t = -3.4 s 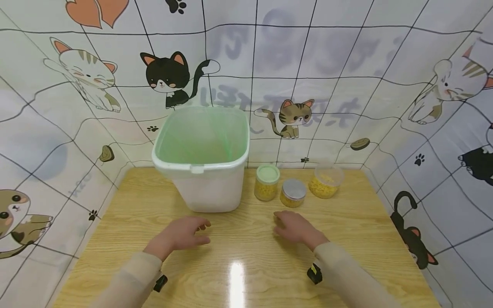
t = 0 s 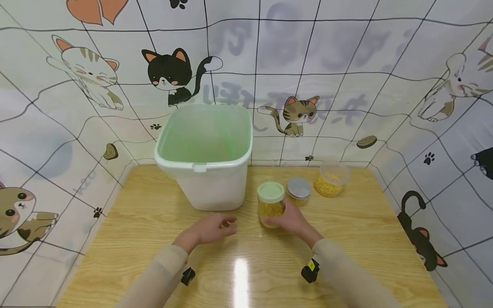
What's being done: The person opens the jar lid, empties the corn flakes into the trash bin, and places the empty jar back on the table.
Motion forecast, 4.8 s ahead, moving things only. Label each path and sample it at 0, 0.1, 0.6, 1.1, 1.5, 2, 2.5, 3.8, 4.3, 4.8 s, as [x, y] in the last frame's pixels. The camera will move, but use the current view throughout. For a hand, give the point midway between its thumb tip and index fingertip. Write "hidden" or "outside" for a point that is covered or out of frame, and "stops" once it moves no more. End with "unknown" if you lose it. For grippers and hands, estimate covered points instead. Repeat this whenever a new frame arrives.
clear glass jar: [270, 208] [271, 211] [271, 227] [266, 232] [265, 231] [266, 230] [265, 226] [266, 230] stops
light green jar lid: [270, 192] [271, 195] [267, 211] [258, 218] [256, 219] [258, 219] [258, 216] [257, 220] stops
left hand: [240, 224] [243, 222] [257, 213] [263, 219] [263, 220] [266, 221] [266, 216] [263, 224] stops
right hand: [271, 208] [272, 212] [271, 227] [265, 235] [263, 232] [266, 234] [267, 227] [267, 234] stops

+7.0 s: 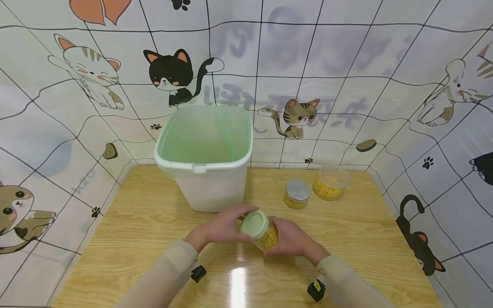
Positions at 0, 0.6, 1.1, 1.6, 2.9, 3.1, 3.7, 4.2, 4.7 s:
light green jar lid: [254, 224] [255, 225] [254, 224] [254, 226] [255, 225] [255, 226] [255, 223] [253, 222] [245, 221]

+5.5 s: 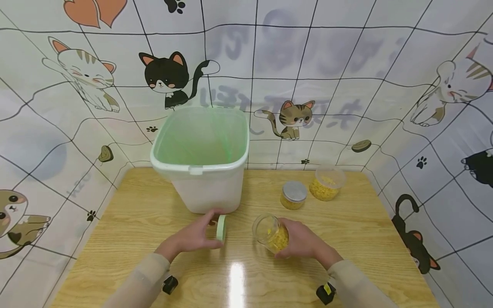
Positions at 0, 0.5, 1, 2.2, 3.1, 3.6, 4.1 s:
clear glass jar: [270, 234] [272, 234] [272, 233] [273, 232] [278, 194] [283, 161] [275, 143]
light green jar lid: [222, 228] [216, 233] [209, 237] [203, 234] stops
left hand: [228, 228] [221, 231] [214, 234] [199, 231] [155, 163] [159, 158] [164, 161]
right hand: [277, 238] [279, 238] [279, 240] [279, 237] [283, 202] [291, 169] [285, 154]

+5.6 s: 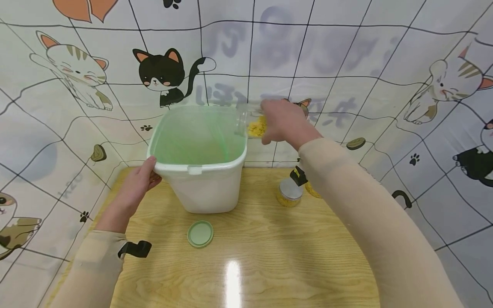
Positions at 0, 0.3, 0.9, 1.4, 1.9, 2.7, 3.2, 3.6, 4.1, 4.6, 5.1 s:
clear glass jar: [253, 121] [248, 119] [241, 119] [239, 118] [236, 117] [228, 121] [225, 123] [219, 122] [218, 123] [223, 121] [244, 118]
right hand: [268, 130] [265, 122] [259, 114] [258, 110] [254, 107] [245, 110] [240, 110] [236, 110] [234, 109] [239, 106] [262, 109]

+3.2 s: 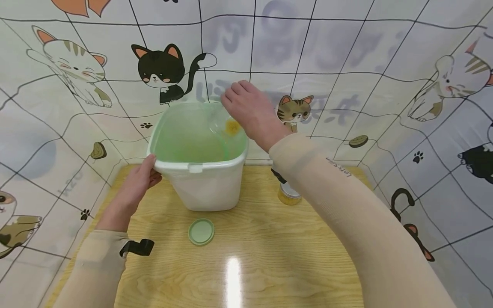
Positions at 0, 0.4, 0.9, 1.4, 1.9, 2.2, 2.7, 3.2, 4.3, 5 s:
clear glass jar: [226, 121] [220, 120] [219, 121] [223, 118] [245, 115] [258, 117] [277, 129] [283, 154] [270, 198] [268, 204]
right hand: [241, 107] [237, 107] [235, 106] [240, 103] [264, 107] [276, 113] [288, 132] [292, 158] [274, 201] [270, 207]

